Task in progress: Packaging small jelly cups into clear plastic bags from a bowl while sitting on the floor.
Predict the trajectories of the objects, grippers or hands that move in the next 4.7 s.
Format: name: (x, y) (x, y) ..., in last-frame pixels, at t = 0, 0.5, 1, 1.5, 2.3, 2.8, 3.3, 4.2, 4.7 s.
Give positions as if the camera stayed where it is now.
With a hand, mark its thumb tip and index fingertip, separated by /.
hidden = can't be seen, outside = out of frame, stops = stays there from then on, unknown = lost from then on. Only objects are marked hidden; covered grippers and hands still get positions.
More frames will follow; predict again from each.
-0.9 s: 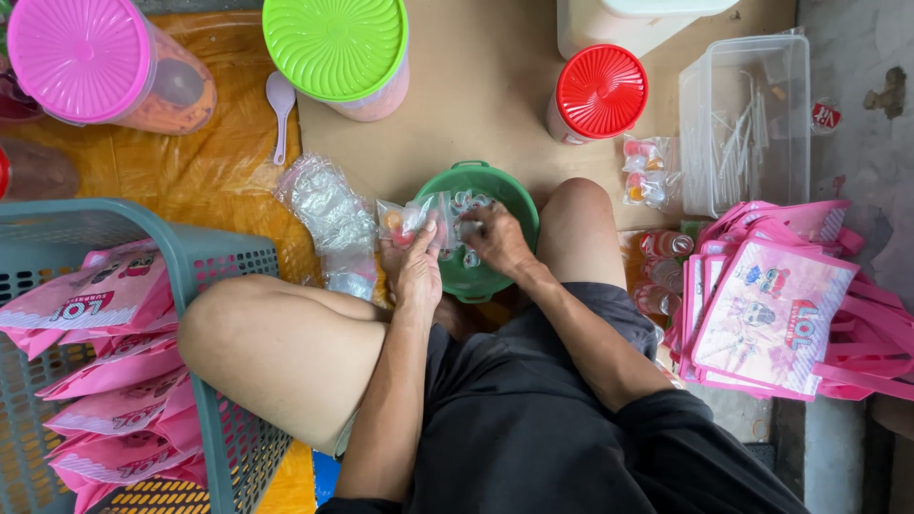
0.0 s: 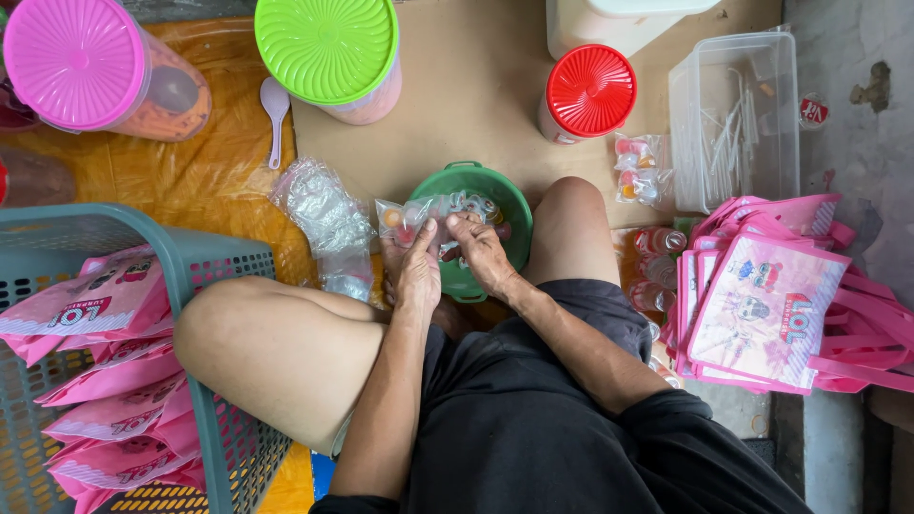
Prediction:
clear plastic bag of jelly cups: (413, 223) (442, 216) (468, 236) (467, 244) stops
left hand: (432, 215)/(402, 210) (420, 210)/(415, 213) (457, 225)/(454, 234) (455, 221)/(456, 225) (461, 225)/(462, 227) stops
right hand: (450, 218)/(436, 227) (468, 210)/(466, 211) (482, 217)/(487, 192) (477, 222)/(483, 199) (464, 233)/(469, 215) (463, 230)/(470, 214) (466, 231)/(472, 214) (468, 233)/(477, 210) (470, 234)/(480, 211)

